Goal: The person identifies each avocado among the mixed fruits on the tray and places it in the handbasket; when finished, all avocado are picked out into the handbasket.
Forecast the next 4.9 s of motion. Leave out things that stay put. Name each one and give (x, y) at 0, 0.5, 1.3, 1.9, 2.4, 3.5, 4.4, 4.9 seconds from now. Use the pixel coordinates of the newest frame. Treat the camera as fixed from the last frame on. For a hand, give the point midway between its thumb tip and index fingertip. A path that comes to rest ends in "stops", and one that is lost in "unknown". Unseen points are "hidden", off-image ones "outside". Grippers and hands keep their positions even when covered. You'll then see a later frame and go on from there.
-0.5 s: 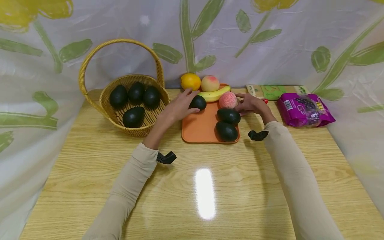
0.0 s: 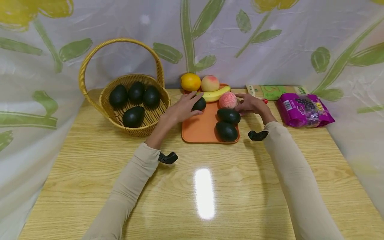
dark green avocado: (197, 103) (196, 107) (195, 106) (158, 91) (145, 111) (144, 112) (144, 116) (144, 116)
left hand: (198, 103) (200, 113) (196, 107) (162, 94) (146, 113) (141, 113) (146, 110) (168, 95)

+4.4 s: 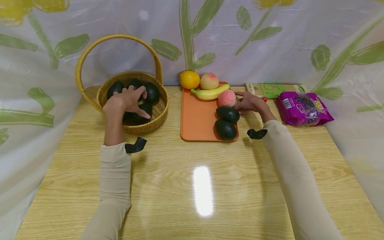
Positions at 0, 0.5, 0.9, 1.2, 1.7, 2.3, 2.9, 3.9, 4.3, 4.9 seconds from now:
dark green avocado: (226, 130) (226, 130) (226, 130) (226, 130) (226, 130) (225, 131) (221, 131) (209, 130) (206, 124) (202, 115)
left hand: (144, 108) (167, 93) (206, 99) (215, 112) (220, 126) (222, 131) (222, 132) (211, 130) (211, 124) (206, 114)

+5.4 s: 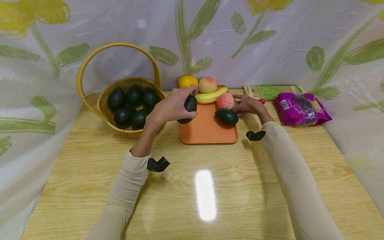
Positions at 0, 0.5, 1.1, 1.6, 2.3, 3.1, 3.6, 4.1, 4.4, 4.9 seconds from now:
dark green avocado: (188, 109) (177, 103) (160, 96) (157, 107) stops
left hand: (194, 104) (183, 97) (164, 89) (161, 101) (154, 104) (143, 110) (145, 100) (167, 98) (188, 101) (210, 111)

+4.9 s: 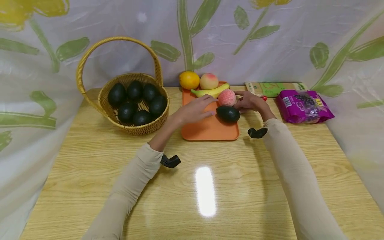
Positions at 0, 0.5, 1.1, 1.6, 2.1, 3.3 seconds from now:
dark green avocado: (228, 114) (229, 115) (222, 118) (218, 116) (205, 102) (135, 104)
left hand: (212, 107) (224, 118) (223, 121) (221, 115) (207, 102) (135, 93)

